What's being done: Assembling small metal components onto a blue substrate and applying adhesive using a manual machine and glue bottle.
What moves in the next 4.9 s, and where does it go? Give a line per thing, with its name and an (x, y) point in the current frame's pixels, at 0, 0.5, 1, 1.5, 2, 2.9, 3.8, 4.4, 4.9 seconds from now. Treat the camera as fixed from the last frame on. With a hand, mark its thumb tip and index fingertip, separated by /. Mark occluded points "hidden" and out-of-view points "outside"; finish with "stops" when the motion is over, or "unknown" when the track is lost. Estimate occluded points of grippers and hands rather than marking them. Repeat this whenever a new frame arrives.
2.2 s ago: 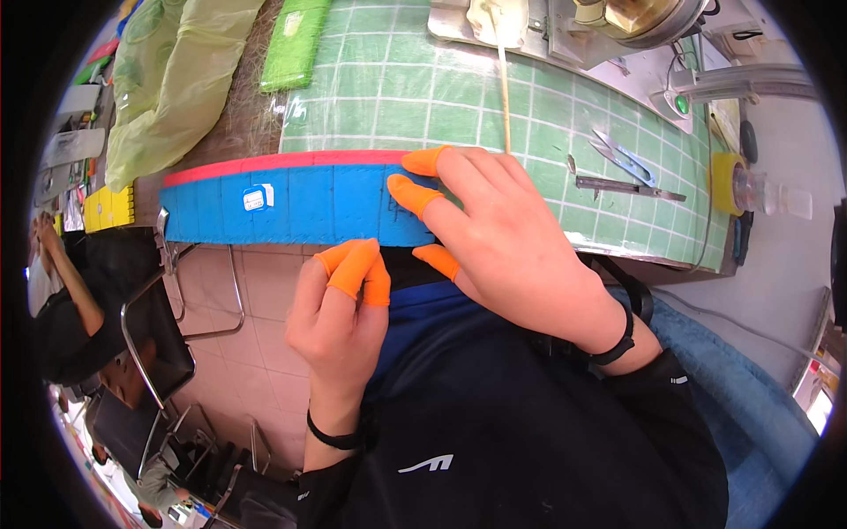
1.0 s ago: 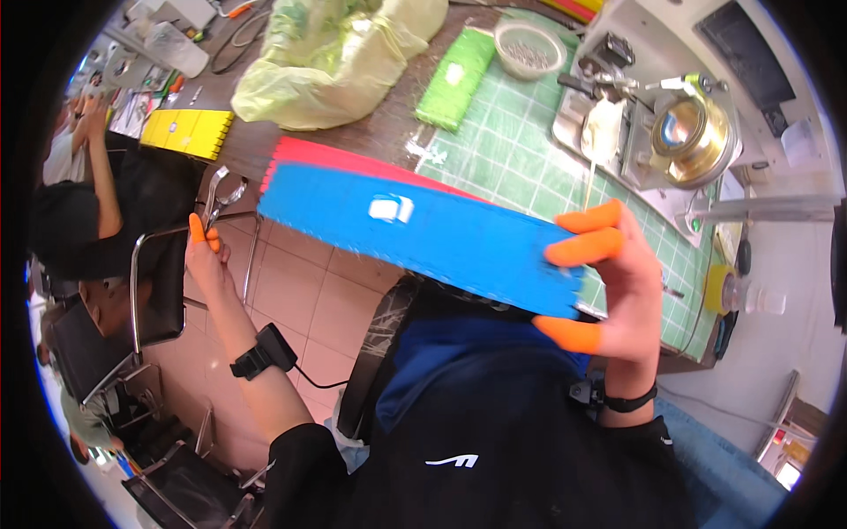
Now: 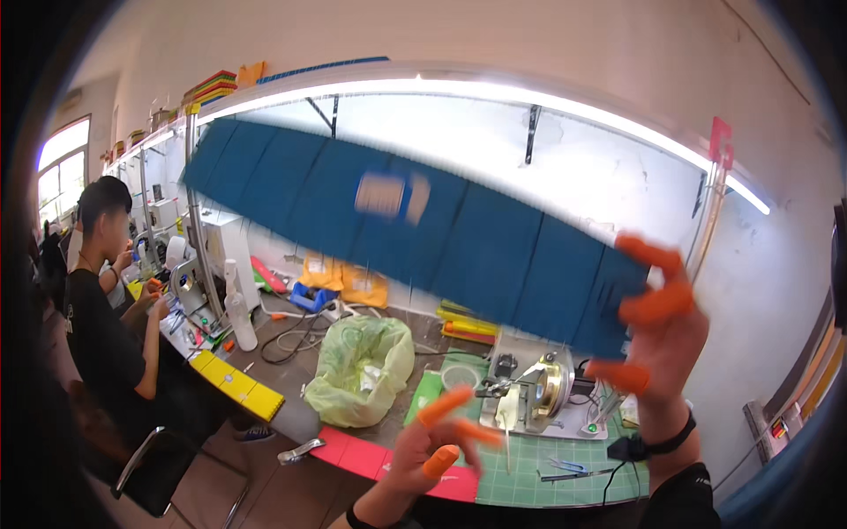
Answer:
long blue foam board: (417, 238) outside (460, 134) (515, 333) (550, 370) (522, 373) (513, 378) (545, 371) (535, 397)
left hand: (453, 453)/(465, 394) (322, 497)/(343, 501) (226, 494)/(221, 490) (403, 437)/(414, 362) (583, 469)/(585, 428) (567, 434)/(576, 445) (563, 425)/(571, 441) (466, 463)/(466, 436) (231, 501)/(258, 452)
right hand: (580, 369)/(622, 310) (652, 5)/outside (618, 141)/(606, 124) (612, 346)/(609, 329) (631, 377)/(617, 374) (639, 375)/(623, 377) (649, 374)/(635, 378) (672, 395)/(673, 368) (656, 429)/(673, 399)

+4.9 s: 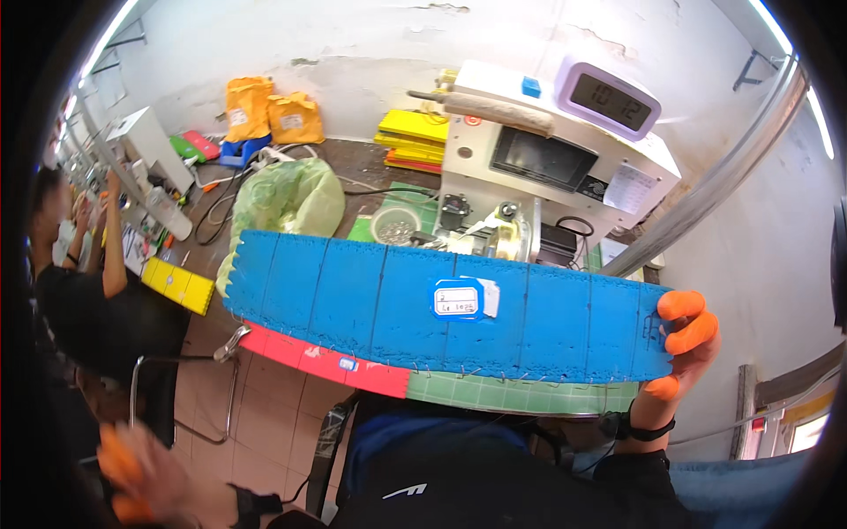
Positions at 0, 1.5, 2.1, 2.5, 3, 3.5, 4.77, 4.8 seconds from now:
long blue foam board: (437, 311) hidden (219, 34) (148, 181) hidden hidden hidden hidden
left hand: (128, 478)/(121, 429) (207, 378)/(208, 324) (122, 459)/(96, 405) (199, 407)/(227, 195) (216, 381)/(251, 382) (201, 410)/(229, 403) (199, 348)/(219, 335) (200, 347)/(219, 334)

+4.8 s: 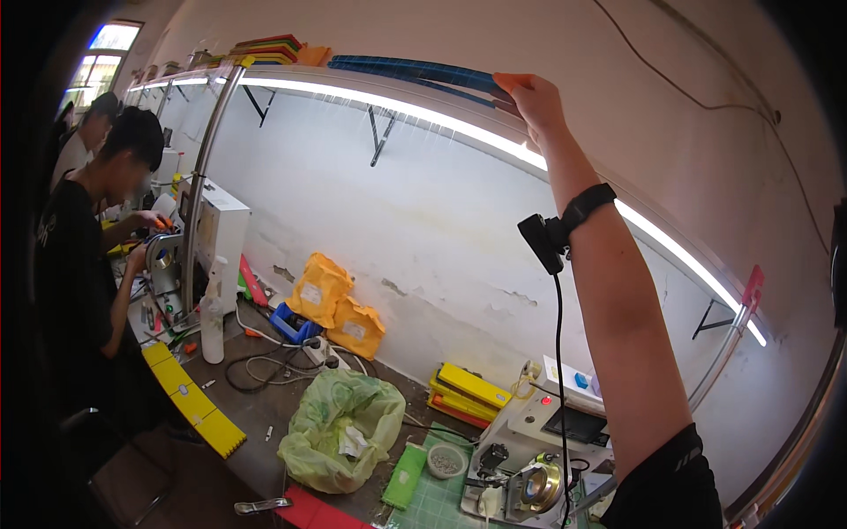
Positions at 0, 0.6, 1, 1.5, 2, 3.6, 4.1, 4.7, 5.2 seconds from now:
left hand: (268, 507)/(292, 502) (266, 492)/(286, 488) (260, 477)/(279, 473) (265, 478)/(281, 473) (266, 483)/(280, 477) (235, 342)/(241, 348) (196, 388)/(186, 350) (205, 499)/(191, 481) (151, 472)/(148, 459)
right hand: (509, 86)/(503, 76) (498, 92)/(486, 86) (492, 95)/(489, 97) (492, 97)/(480, 92) (485, 96)/(486, 102) unknown

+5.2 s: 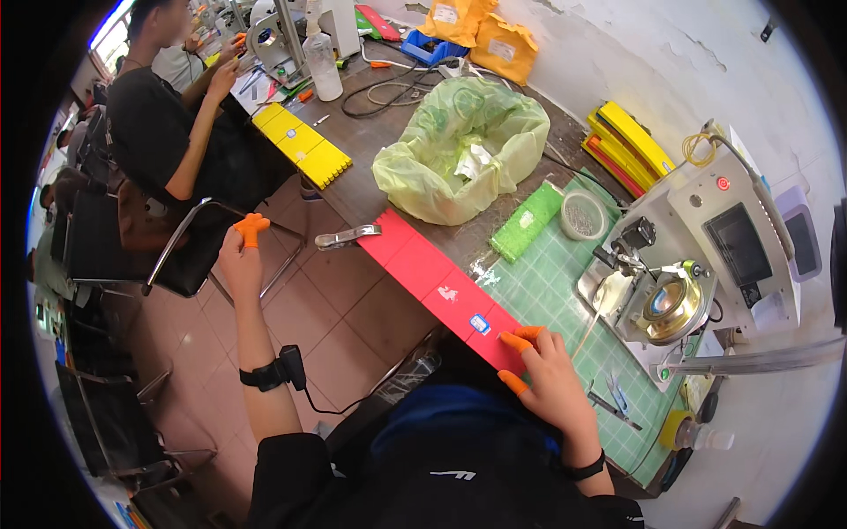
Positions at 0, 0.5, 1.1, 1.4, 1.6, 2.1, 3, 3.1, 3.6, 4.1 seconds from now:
black utility knife: (613, 410) (613, 410) (613, 410) (613, 410) (613, 410) (613, 410) (613, 410) (617, 411) (618, 429) (603, 436)
left hand: (245, 226)/(247, 215) (257, 104)/(269, 83) (256, 177)/(248, 156) (228, 300)/(226, 271) (307, 280)/(305, 258) (573, 447)/(582, 422) (587, 406)/(611, 393) (588, 415)/(614, 402) (598, 419)/(614, 412) (584, 425)/(602, 420)
right hand: (505, 375)/(511, 339) (506, 383)/(506, 350) (509, 385)/(512, 354) (504, 379)/(514, 333) (505, 383)/(522, 328) (594, 465)/(610, 437) (604, 425)/(613, 414) (605, 428)/(615, 420) (665, 472)/(675, 469) (655, 474)/(666, 469)

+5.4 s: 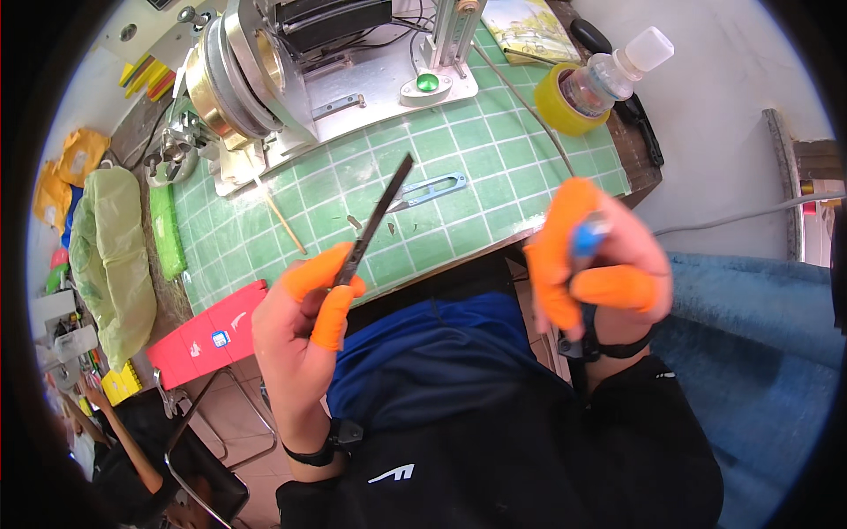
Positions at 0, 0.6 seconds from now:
black utility knife: (363, 243) (332, 261)
blue lighter: (586, 241) (419, 273)
left hand: (344, 292)/(339, 249) (322, 307)/(304, 267)
right hand: (591, 289)/(560, 253) (405, 291)/(394, 305)

